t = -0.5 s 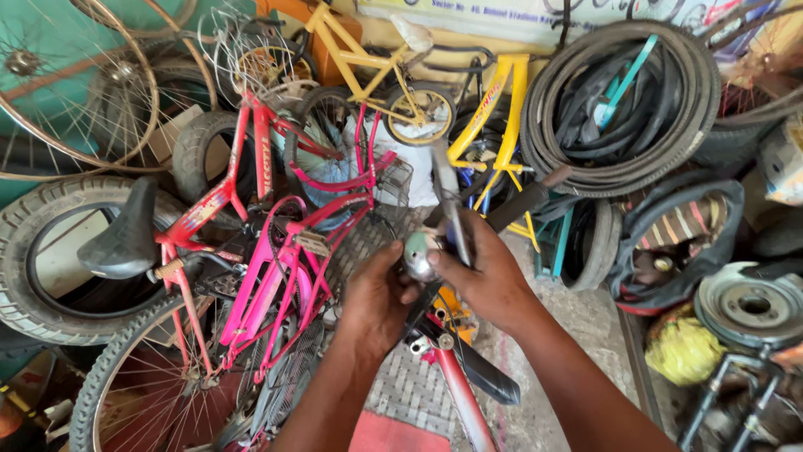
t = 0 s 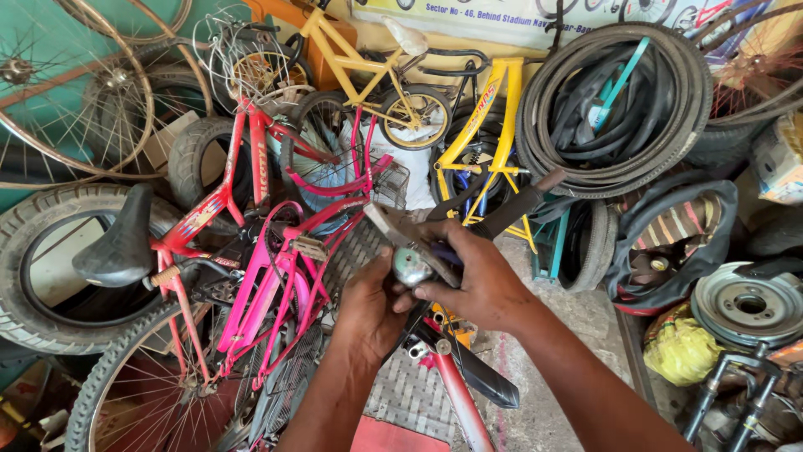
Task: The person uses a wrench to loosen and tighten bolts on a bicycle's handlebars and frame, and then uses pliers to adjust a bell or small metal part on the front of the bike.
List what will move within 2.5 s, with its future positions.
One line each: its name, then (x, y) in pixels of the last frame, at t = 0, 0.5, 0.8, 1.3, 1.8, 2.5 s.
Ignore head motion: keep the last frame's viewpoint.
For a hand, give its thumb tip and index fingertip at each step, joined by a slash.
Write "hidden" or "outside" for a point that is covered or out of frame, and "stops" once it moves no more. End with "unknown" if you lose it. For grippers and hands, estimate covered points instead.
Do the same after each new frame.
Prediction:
chrome bicycle bell: (413, 264) (410, 257) (401, 252) (397, 261) (399, 265) (413, 270)
metal pliers: (412, 244) (467, 212) (486, 224) (562, 154) (492, 249) hidden
left hand: (384, 249)/(398, 256) (379, 245)/(406, 243) (369, 242)/(399, 240) (366, 249)/(393, 249) (370, 252)/(390, 258) (384, 251)/(407, 260)
right hand: (419, 295)/(425, 232) (449, 243)/(445, 220) (459, 232)/(469, 227) (531, 144)/(522, 152) (455, 237)/(471, 215) (410, 309)/(415, 233)

